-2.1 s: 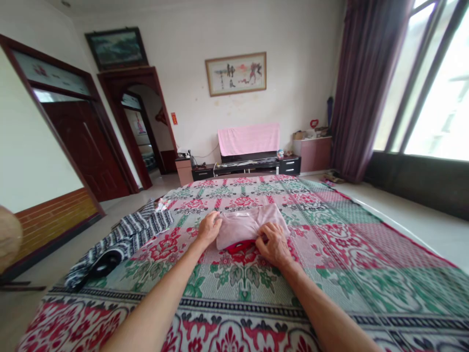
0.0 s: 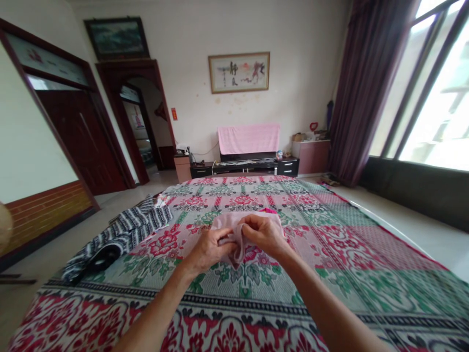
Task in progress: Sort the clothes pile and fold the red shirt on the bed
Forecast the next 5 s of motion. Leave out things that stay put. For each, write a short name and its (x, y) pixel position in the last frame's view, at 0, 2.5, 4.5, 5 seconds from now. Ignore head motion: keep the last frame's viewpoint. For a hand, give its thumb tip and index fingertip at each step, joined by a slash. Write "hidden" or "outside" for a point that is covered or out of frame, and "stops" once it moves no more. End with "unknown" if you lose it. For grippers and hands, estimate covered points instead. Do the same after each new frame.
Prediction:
pale pink garment: (242, 225) (153, 200) hidden (135, 225)
left hand: (236, 245)/(238, 238) (144, 144)/(157, 161) unknown
right hand: (244, 229)/(239, 231) (267, 230)/(261, 229) (267, 230)/(261, 228) (270, 230)/(268, 220)

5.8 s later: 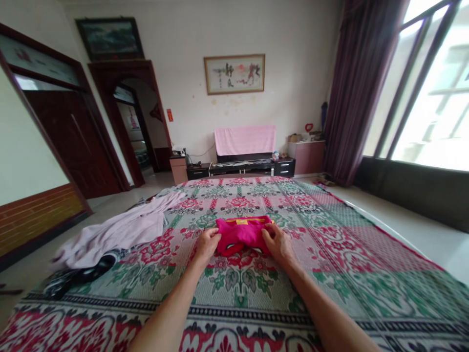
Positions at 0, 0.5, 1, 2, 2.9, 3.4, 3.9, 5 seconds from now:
magenta cartoon-print shirt: (243, 234) (243, 233) (249, 233) (245, 233) (243, 230) (232, 220) (182, 209) (199, 282)
left hand: (222, 236)/(222, 231) (216, 230)/(216, 227) (231, 232)/(228, 228) (227, 240)/(227, 226) (218, 223)/(220, 220) (209, 205)/(211, 202) (170, 161)/(170, 159) (206, 255)/(205, 252)
right hand: (265, 230)/(265, 226) (268, 227)/(266, 229) (274, 221)/(271, 218) (267, 221)/(263, 216) (264, 216)/(261, 213) (264, 214)/(259, 212) (266, 235)/(260, 232) (267, 236)/(260, 232)

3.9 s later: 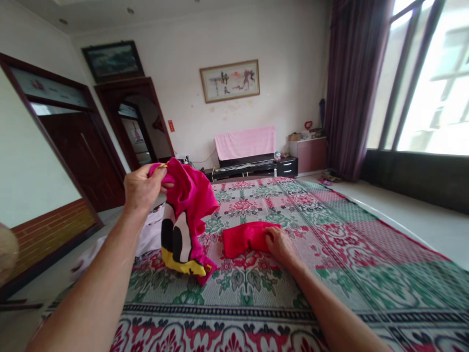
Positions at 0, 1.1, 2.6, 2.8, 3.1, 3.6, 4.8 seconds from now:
magenta cartoon-print shirt: (185, 215) (205, 284) hidden hidden (145, 227) stops
left hand: (172, 173)/(172, 170) (211, 259)/(210, 256) unknown
right hand: (268, 236)/(263, 233) (269, 237)/(263, 234) (271, 233)/(267, 232) (271, 233)/(267, 232) (271, 233)/(266, 232) (272, 231)/(270, 227) (276, 223)/(272, 222)

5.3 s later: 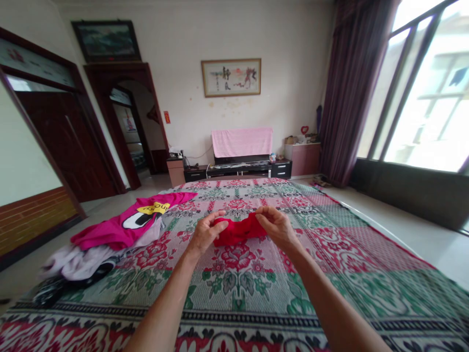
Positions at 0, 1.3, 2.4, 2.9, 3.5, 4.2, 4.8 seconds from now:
red shirt: (240, 230) (220, 215) (245, 235) (241, 221) (242, 246) (237, 248) (244, 240)
left hand: (226, 223)/(225, 214) (202, 151)/(203, 152) (189, 226)/(190, 221) (182, 214)/(182, 212) (188, 222)/(185, 209) (192, 236)/(195, 239) (206, 225)/(207, 222)
right hand: (257, 216)/(256, 217) (250, 244)/(248, 227) (280, 232)/(276, 229) (300, 195)/(299, 192) (281, 185)/(278, 183) (272, 229)/(270, 232) (285, 201)/(282, 201)

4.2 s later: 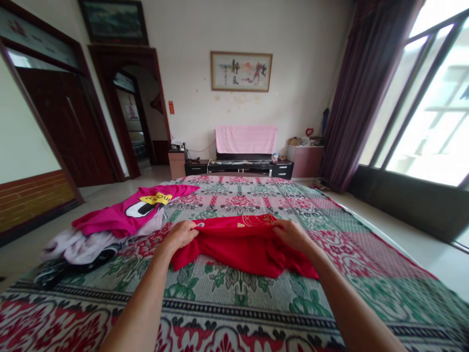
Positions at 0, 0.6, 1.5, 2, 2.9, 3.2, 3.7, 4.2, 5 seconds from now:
red shirt: (242, 244) (250, 237) (269, 250) (128, 197) (155, 209) (153, 215) (149, 219) stops
left hand: (196, 229)/(199, 232) (212, 220)/(212, 216) (219, 222)/(219, 222) (140, 209)/(139, 207) (168, 207)/(165, 204) (151, 225)/(145, 216) (160, 238)/(166, 231) (190, 250)/(193, 246) (189, 252)/(194, 248)
right hand: (277, 228)/(274, 231) (295, 201)/(290, 201) (329, 213)/(330, 211) (287, 226)/(284, 223) (279, 231)/(275, 231) (279, 231)/(274, 231) (278, 231)/(274, 230) (279, 231)/(274, 231) (278, 243)/(270, 236)

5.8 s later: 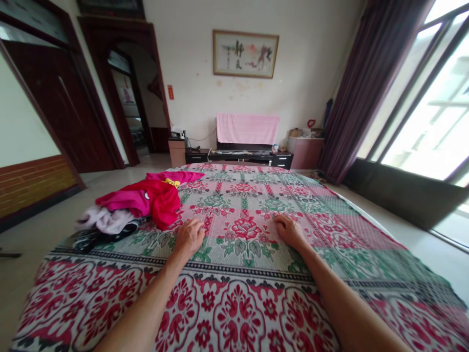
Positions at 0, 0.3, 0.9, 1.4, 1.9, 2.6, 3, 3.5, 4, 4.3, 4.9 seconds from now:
red shirt: (163, 200) (163, 200) (163, 200) (163, 200) (163, 200) (163, 198) (164, 198) (177, 202) (197, 216) (205, 221) (204, 221)
left hand: (202, 228)/(205, 227) (202, 228)/(205, 226) (202, 229)/(205, 226) (203, 228)/(206, 226) (178, 221)/(175, 209) (174, 219)/(164, 212) (164, 221)/(162, 212) (204, 221)/(207, 213) (231, 248)/(239, 231) (183, 217)/(189, 208) (172, 214)/(178, 210)
right hand: (280, 224)/(273, 222) (279, 224)/(273, 223) (280, 223)/(273, 222) (278, 223)/(272, 221) (278, 223)/(273, 222) (278, 223)/(273, 222) (277, 220)/(274, 222) (276, 219)/(273, 222) (276, 218)/(272, 220) (270, 220)/(266, 220) (234, 244)/(229, 225)

